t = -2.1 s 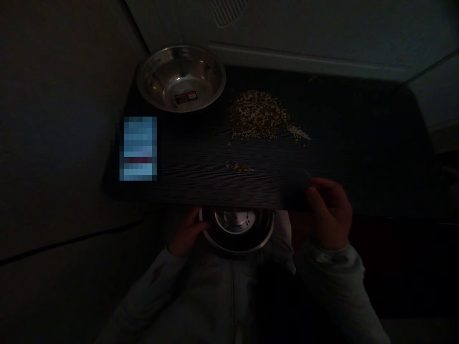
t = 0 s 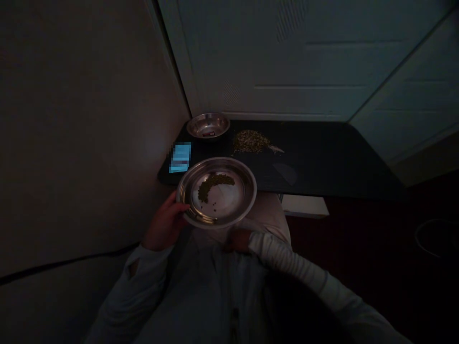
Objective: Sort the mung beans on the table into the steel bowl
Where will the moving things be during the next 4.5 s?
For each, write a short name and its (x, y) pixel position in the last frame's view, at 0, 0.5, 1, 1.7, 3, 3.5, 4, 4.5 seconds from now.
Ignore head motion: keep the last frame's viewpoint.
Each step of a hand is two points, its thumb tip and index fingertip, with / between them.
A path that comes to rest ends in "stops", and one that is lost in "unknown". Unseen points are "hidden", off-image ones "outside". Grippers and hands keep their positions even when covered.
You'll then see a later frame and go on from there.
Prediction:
steel bowl with mung beans: (217, 193) (219, 193) (224, 211) (240, 229) (240, 231) (237, 228) (238, 229) (236, 226)
translucent plastic scraper card: (285, 173) (285, 173) (285, 173) (285, 171) hidden (282, 185) (286, 183) (278, 173)
left hand: (192, 206)/(192, 191) (191, 207)/(194, 191) (198, 222)/(199, 203) (216, 234)/(216, 213) (212, 239)/(215, 218) (211, 235)/(214, 215) (215, 234)/(216, 216) (215, 233)/(214, 215)
right hand: (221, 253)/(231, 255) (243, 209)/(246, 208) unknown

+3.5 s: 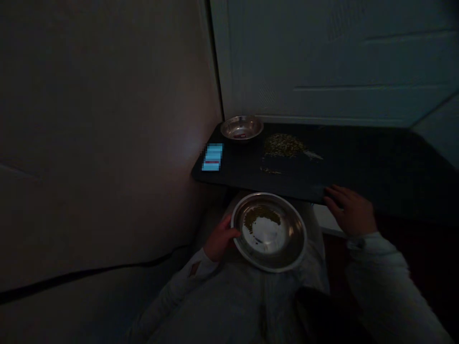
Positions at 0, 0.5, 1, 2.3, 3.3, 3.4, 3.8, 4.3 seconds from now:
steel bowl with mung beans: (268, 231) (269, 233) (265, 229) (254, 210) stops
translucent plastic scraper card: (321, 193) (327, 191) (318, 179) (269, 163) (259, 176) (261, 173) (277, 163) (275, 163)
left hand: (241, 233)/(244, 214) (245, 233)/(246, 215) (244, 232)/(242, 214) (238, 217)/(231, 205) stops
right hand: (326, 200)/(325, 189) (329, 197)/(339, 182) (324, 185)/(331, 169) (272, 166)/(269, 158) (264, 180)/(260, 173) (270, 175)/(267, 168) (288, 167)/(287, 159) (286, 167)/(283, 160)

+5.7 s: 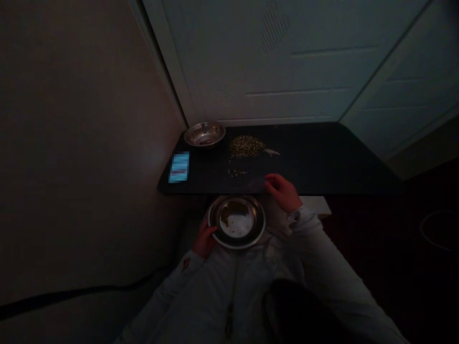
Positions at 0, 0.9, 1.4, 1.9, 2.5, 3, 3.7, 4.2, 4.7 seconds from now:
translucent plastic scraper card: (257, 184) (242, 172) (239, 173) (236, 182) (248, 170) (244, 169) (238, 182) (236, 185) (248, 169)
right hand: (265, 185)/(263, 179) (251, 172)/(248, 167) (248, 175)/(246, 169) (244, 180)/(241, 175) (258, 168)/(255, 163) (255, 171)/(251, 166) (246, 179)/(243, 174) (244, 182)/(241, 177) (256, 165)/(255, 161)

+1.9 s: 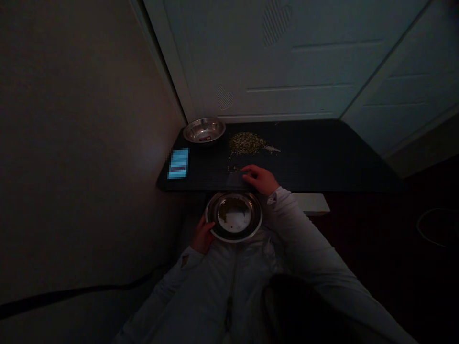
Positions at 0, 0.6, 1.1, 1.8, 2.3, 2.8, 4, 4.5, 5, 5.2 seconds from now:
translucent plastic scraper card: (236, 179) (248, 167) (244, 166) (237, 179) (236, 182) (248, 166) (233, 170) (229, 179) (227, 183) (231, 174)
right hand: (244, 177)/(241, 172) (258, 165)/(255, 160) (255, 168)/(251, 163) (246, 176)/(243, 171) (244, 179)/(241, 174) (256, 162)/(255, 158) (239, 171)/(237, 165) (236, 177)/(233, 171) (236, 180)/(232, 175) (241, 172)/(237, 167)

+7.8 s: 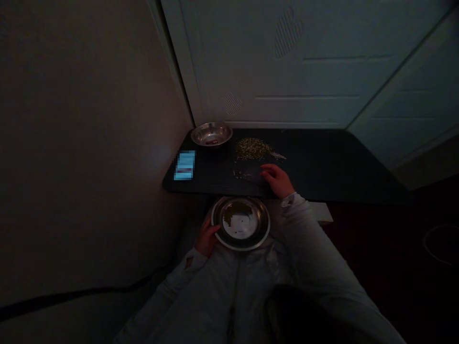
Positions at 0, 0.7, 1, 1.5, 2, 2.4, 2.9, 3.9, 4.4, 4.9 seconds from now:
translucent plastic scraper card: (252, 173) (250, 172) (248, 173) (243, 174) (239, 184) (249, 168) (248, 170) stops
right hand: (264, 174)/(261, 168) (260, 174)/(257, 168) (259, 175)/(255, 169) (252, 176)/(248, 170) (247, 183)/(243, 179) (259, 168)/(257, 163) (258, 171)/(255, 166) stops

